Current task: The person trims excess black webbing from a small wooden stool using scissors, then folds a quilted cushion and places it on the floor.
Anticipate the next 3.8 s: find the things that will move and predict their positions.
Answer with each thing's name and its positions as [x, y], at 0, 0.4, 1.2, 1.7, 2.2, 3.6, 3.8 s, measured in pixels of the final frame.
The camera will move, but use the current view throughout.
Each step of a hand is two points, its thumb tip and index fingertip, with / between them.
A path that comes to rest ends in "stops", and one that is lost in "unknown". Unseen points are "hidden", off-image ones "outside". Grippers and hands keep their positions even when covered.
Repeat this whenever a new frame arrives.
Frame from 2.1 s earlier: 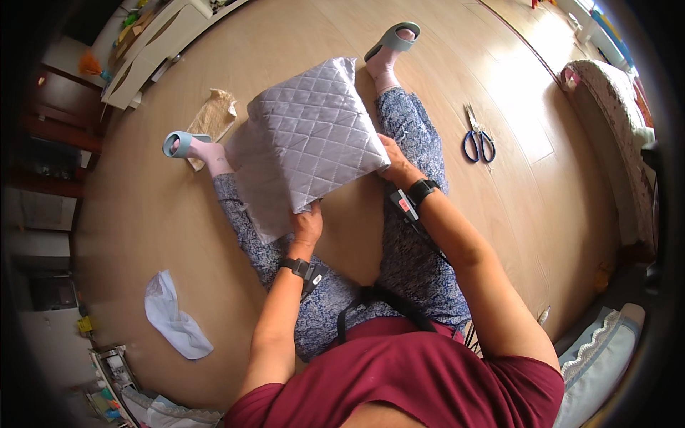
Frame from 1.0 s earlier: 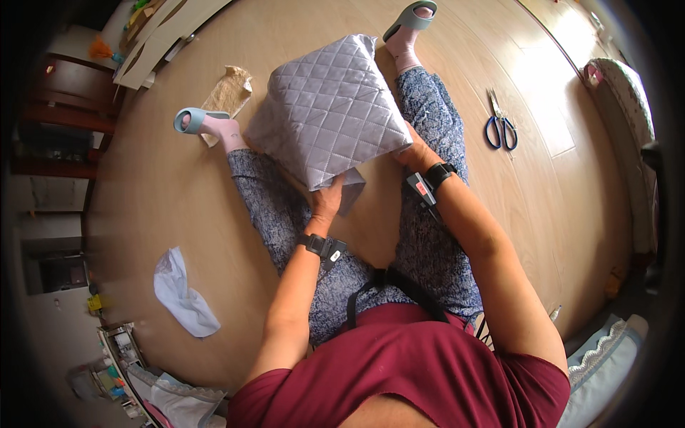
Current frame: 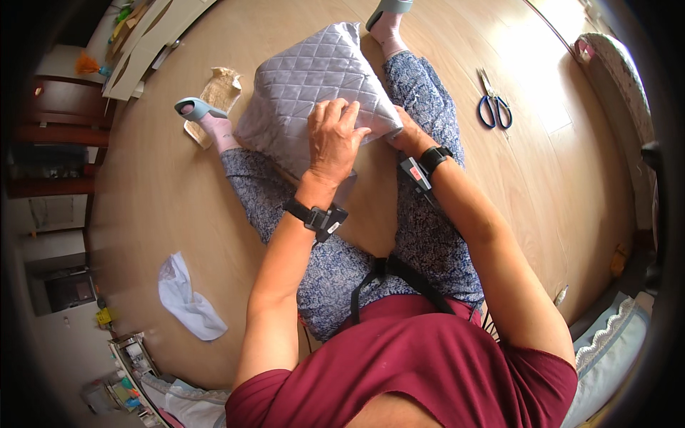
silver-lilac quilted cushion cover: [306, 96] [308, 94] [309, 94] [309, 95] [308, 101] [313, 109] [328, 93]
left hand: [367, 131]/[359, 103] [369, 135]/[360, 105] [370, 132]/[361, 101] [364, 134]/[367, 102] [372, 141]/[370, 104] [350, 180]/[347, 178] [343, 161]/[313, 162]
right hand: [369, 127]/[364, 114] [367, 125]/[361, 116] [366, 116]/[362, 114] [364, 117]/[356, 107] [365, 131]/[352, 115] [393, 105]/[392, 110] [406, 120]/[399, 101]

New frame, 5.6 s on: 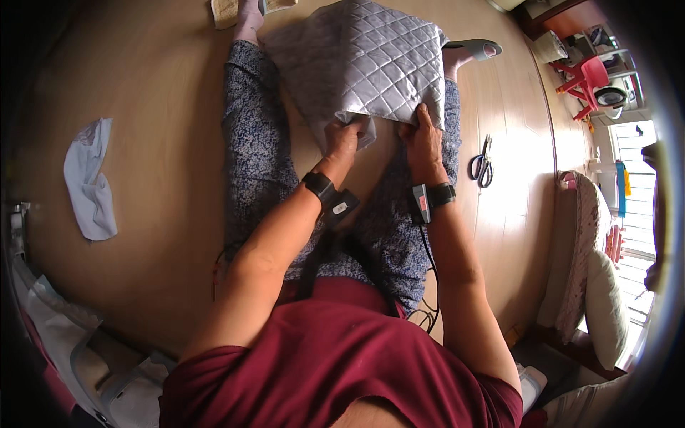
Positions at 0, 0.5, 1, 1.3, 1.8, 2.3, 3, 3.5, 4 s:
silver-lilac quilted cushion cover: [364, 62] [362, 60] [359, 60] [362, 60] [366, 60] outside [128, 168] [182, 164] [187, 167]
left hand: [365, 117]/[362, 114] [347, 117]/[341, 111] [343, 118]/[323, 92] [346, 119]/[328, 95] [299, 98]/[296, 95] [97, 42]/[93, 39] [50, 206]/[50, 197] [106, 160]/[100, 153] [146, 253]/[144, 260]
right hand: [423, 106]/[410, 118] [418, 101]/[405, 113] [411, 97]/[397, 103] [410, 100]/[397, 107] [467, 113]/[467, 102] unknown

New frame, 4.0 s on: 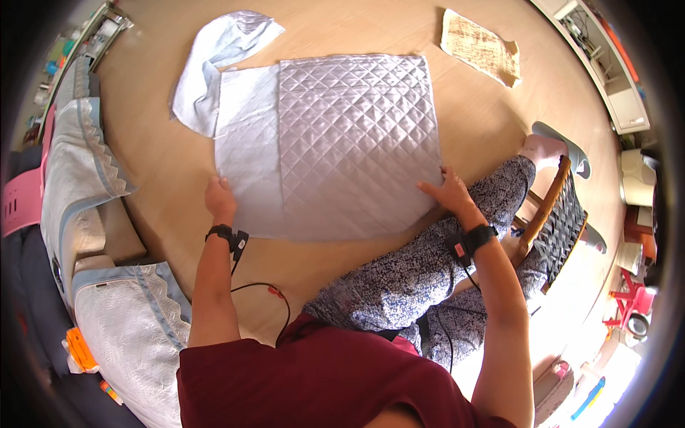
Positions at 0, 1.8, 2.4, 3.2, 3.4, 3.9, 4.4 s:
silver-lilac quilted cushion cover: [332, 144] [331, 140] [323, 133] [329, 146] [332, 152] stops
left hand: [225, 178]/[218, 181] [257, 181]/[244, 159] [258, 181]/[244, 162] [256, 178]/[244, 157] [254, 171]/[244, 153] [284, 230]/[281, 209] [284, 231]/[293, 215]
right hand: [423, 186]/[441, 167] [416, 91]/[420, 92] [336, 151]/[337, 119] [437, 164]/[446, 154] [432, 206]/[444, 198] [429, 209]/[438, 210] [446, 184]/[447, 183]

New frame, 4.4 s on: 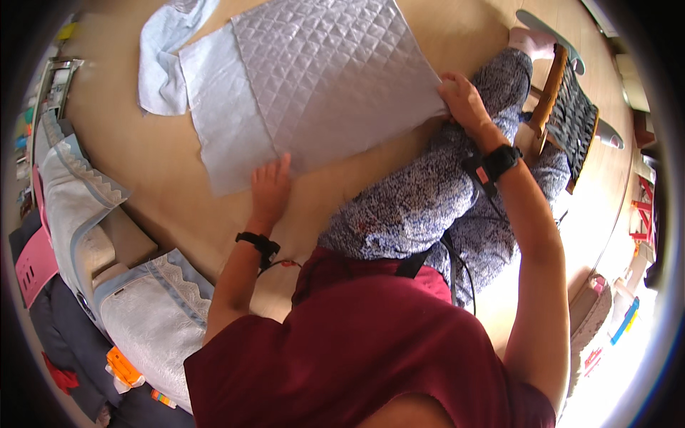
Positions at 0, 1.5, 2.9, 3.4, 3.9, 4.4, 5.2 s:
silver-lilac quilted cushion cover: [310, 83] hidden hidden [640, 235] [514, 135] [497, 128] [524, 137]

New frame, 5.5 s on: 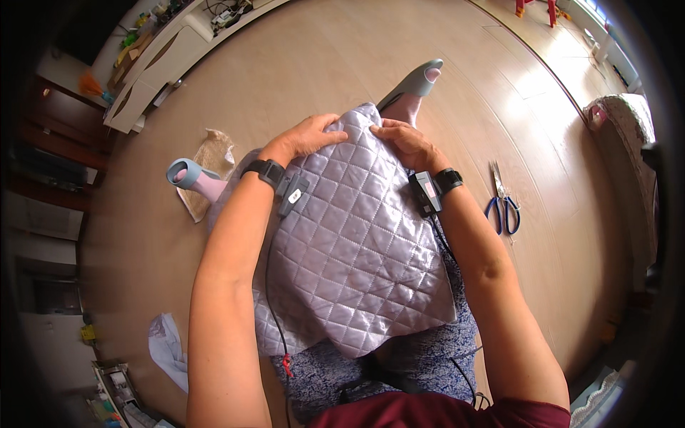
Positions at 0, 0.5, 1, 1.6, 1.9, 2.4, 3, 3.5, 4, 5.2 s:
left hand: [347, 137]/[345, 125] [345, 138]/[350, 137] stops
right hand: [371, 126]/[363, 129] [365, 130]/[369, 133] [363, 129]/[367, 133] [360, 130]/[356, 137] [362, 127]/[361, 134] [361, 129]/[362, 136] [367, 124]/[366, 130] [364, 133]/[369, 140] [367, 132]/[368, 141] [378, 130]/[375, 137]

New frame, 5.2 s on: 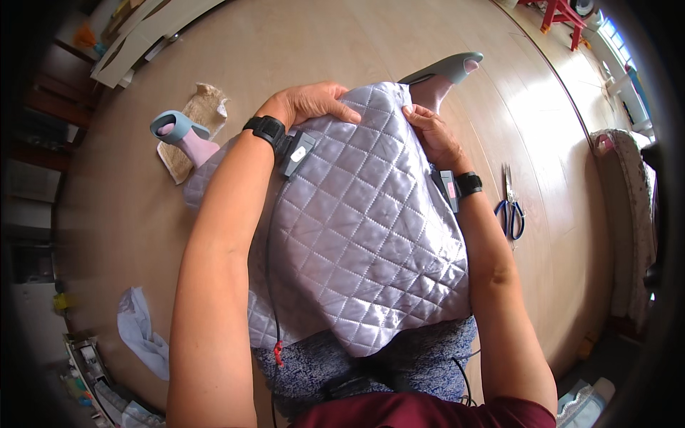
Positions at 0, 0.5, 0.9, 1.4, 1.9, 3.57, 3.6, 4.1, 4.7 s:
left hand: [362, 119]/[370, 114] [360, 121]/[367, 117] [361, 121]/[367, 118] [364, 108]/[363, 92] [372, 105]/[360, 103] [365, 108]/[358, 107] [364, 108]/[359, 105] [366, 105]/[347, 76] [362, 111]/[365, 97]
right hand: [405, 107]/[400, 113] [403, 108]/[398, 113] [403, 109]/[397, 114] [401, 110]/[395, 113] [402, 108]/[392, 113] [392, 109]/[399, 113] [393, 109]/[401, 113] [389, 115]/[386, 112] [378, 116]/[370, 114]

